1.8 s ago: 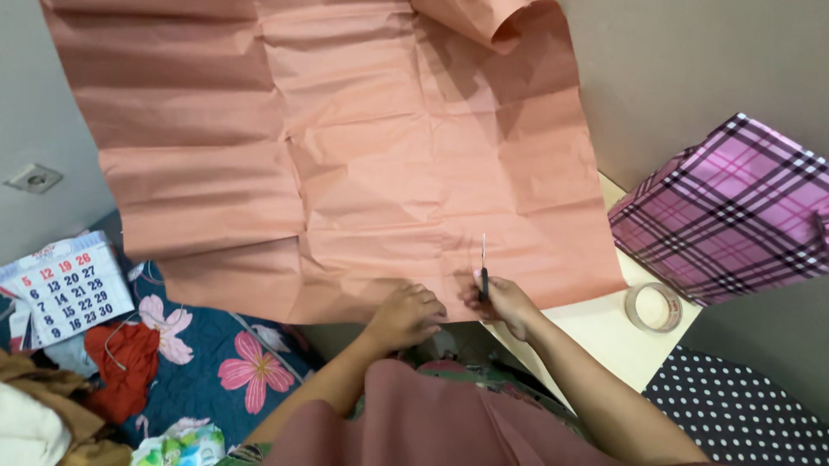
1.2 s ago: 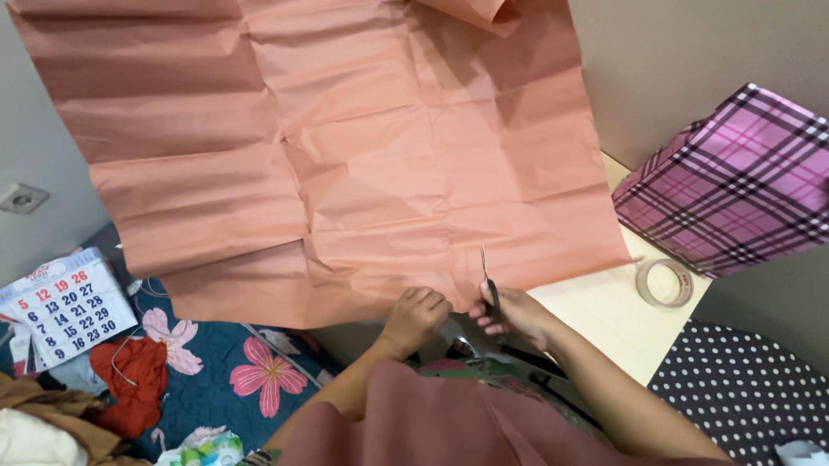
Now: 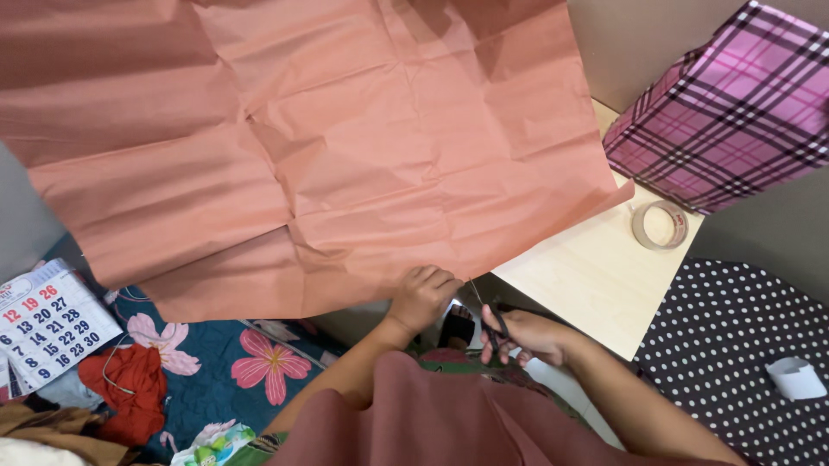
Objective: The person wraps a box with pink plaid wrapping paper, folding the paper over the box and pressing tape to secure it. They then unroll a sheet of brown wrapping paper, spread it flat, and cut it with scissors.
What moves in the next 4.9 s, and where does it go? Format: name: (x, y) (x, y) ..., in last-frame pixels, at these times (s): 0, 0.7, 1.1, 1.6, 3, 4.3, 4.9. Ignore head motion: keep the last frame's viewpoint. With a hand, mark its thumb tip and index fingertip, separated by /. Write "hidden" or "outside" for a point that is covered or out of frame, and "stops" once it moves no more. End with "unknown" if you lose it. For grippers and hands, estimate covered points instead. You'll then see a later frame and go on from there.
black-handled scissors: (490, 313) (477, 309) (477, 305) (477, 304) (476, 283) (470, 268) (467, 260)
right hand: (484, 308)/(487, 343) (471, 301)/(473, 334) (471, 300)/(475, 333) (470, 298)/(475, 331) (474, 282)/(476, 317) (466, 264)/(467, 296) (460, 256)/(466, 294)

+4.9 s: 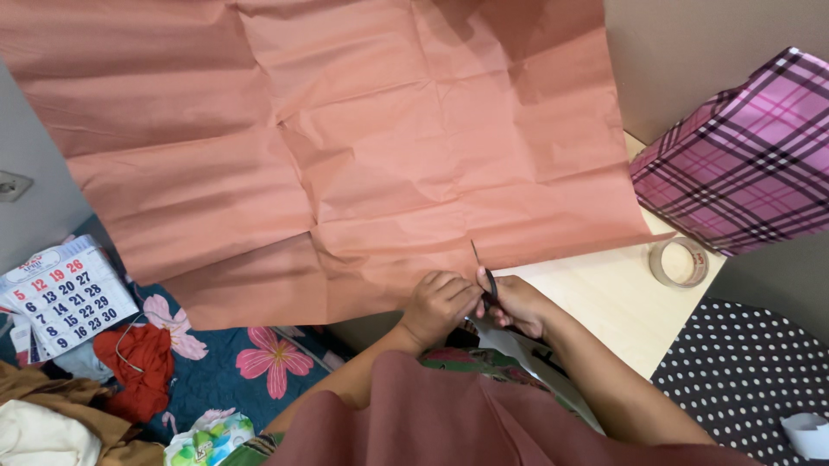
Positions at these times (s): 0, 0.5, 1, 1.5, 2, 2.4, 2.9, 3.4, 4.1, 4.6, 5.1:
black-handled scissors: (486, 272) (483, 263) (483, 254) (482, 247) (481, 239) (480, 234) (478, 227) (477, 222) stops
left hand: (475, 299)/(476, 293) (478, 301)/(479, 293) (478, 299)/(481, 292) (478, 299)/(480, 292) (478, 301)/(482, 294) (478, 299)/(481, 293) (478, 300)/(482, 295) (477, 302)/(481, 296) (477, 311)/(480, 304) (475, 316)/(475, 310) (450, 221)/(448, 206)
right hand: (480, 267)/(482, 306) (479, 259)/(481, 294) (479, 255)/(489, 284) (477, 247)/(488, 274) (475, 240)/(484, 266) (473, 233)/(477, 260) (471, 222)/(474, 252) (469, 216)/(471, 246) (471, 220)/(481, 246) (472, 217)/(476, 244) (471, 213)/(472, 239)

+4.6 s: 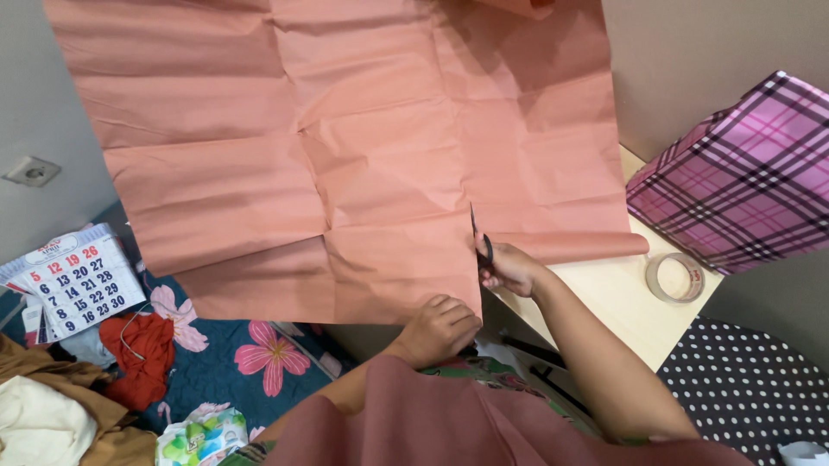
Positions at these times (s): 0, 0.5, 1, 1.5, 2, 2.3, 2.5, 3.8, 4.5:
black-handled scissors: (481, 237) (478, 233) (472, 232) (472, 232) (474, 234) (475, 236) (475, 238) (474, 224) (472, 218)
left hand: (475, 330)/(476, 324) (455, 235)/(455, 220) (455, 217)/(457, 209) (455, 222)/(451, 208) (455, 217)/(454, 216) (459, 219)/(460, 207) (461, 218)/(462, 197) (461, 222)/(461, 218) (455, 226)/(457, 219)
right hand: (478, 232)/(480, 260) (477, 229)/(476, 254) (471, 228)/(474, 257) (472, 228)/(472, 257) (473, 230)/(471, 260) (474, 235)/(474, 267) (474, 238)/(475, 268) (473, 220)/(466, 244) (471, 217)/(465, 240)

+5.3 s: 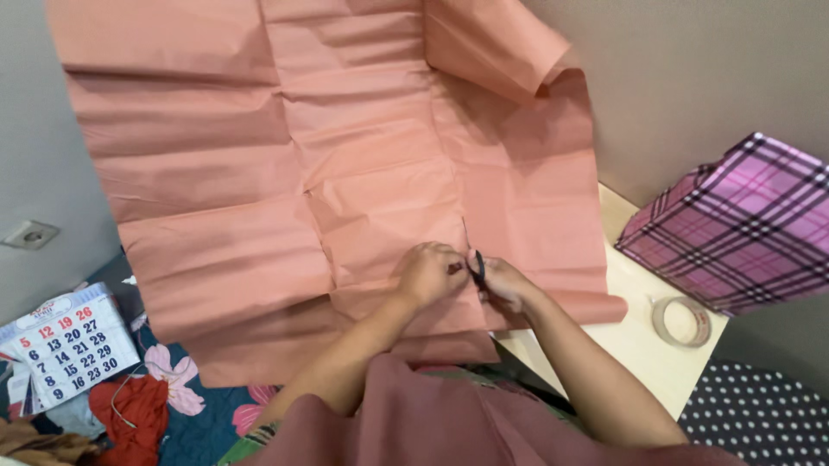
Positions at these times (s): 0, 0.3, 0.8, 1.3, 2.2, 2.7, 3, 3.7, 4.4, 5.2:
black-handled scissors: (473, 254) (476, 248) (479, 249) (478, 244) (473, 227) (472, 219) (470, 215) (469, 206) (464, 191) (462, 197)
left hand: (463, 272)/(461, 266) (468, 273)/(466, 267) (471, 276)/(469, 269) (472, 279)/(472, 272) (470, 277)/(474, 273) (472, 281)/(474, 275) (473, 282)/(475, 277) (472, 286)/(475, 281) (472, 284)/(475, 279) (439, 210)/(438, 200)
right hand: (469, 251)/(470, 277) (473, 247)/(472, 271) (474, 247)/(464, 272) (473, 242)/(464, 269) (467, 223)/(466, 253) (467, 216)/(471, 245) (465, 213)/(467, 241) (463, 201)/(463, 228) (458, 186)/(462, 215) (458, 191)/(458, 218)

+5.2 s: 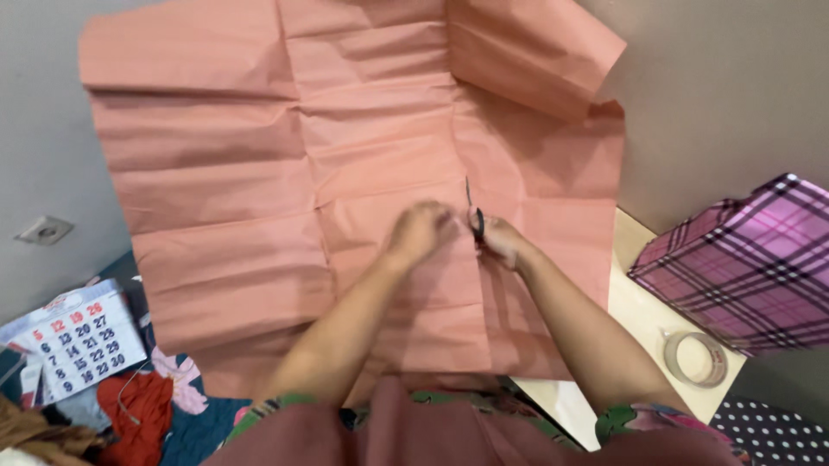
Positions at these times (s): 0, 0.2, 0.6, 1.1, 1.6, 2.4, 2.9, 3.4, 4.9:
salmon-brown wrapping paper sheet: (376, 192) (371, 201) (367, 199) (357, 205) (353, 203) (379, 208) (394, 212) (377, 230) (350, 228)
black-handled scissors: (474, 214) (468, 230) (456, 239) (447, 247) (446, 254) (479, 264) (646, 230) (626, 220) (447, 297)
left hand: (450, 226)/(450, 215) (437, 200)/(438, 187) (436, 203)/(438, 197) (429, 205)/(430, 200) (437, 186)/(443, 166) unknown
right hand: (470, 207)/(469, 234) (466, 226)/(468, 253) (454, 240)/(448, 262) (441, 251)/(437, 272) (440, 252)/(430, 270) (469, 276)/(483, 264) (630, 221)/(672, 219) (616, 229)/(641, 223) (438, 301)/(432, 312)

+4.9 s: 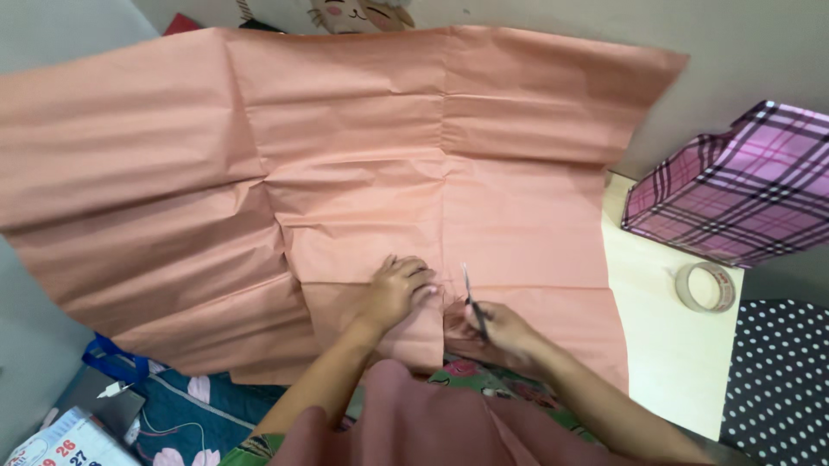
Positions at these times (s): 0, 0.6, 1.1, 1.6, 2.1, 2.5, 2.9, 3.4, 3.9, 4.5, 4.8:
black-handled scissors: (471, 303) (477, 271) (455, 314) (441, 312) (441, 309) (442, 302) (444, 298) (446, 300) (445, 293) (443, 286) (443, 280)
left hand: (433, 291)/(432, 277) (435, 320)/(425, 281) (436, 305)/(426, 284) (433, 309)/(427, 282) (431, 312)/(423, 302) (436, 309)/(423, 302) (434, 293)/(429, 280) (413, 224)/(422, 154) (410, 230)/(411, 167) unknown
right hand: (465, 310)/(460, 322) (466, 278)/(461, 270) (454, 313)/(444, 338) (444, 305)/(431, 331) (441, 303)/(431, 333) (444, 295)/(429, 330) (446, 292)/(438, 316) (444, 296)/(441, 320) (440, 292)/(443, 317) (439, 285)/(442, 311) (438, 280)/(442, 307)

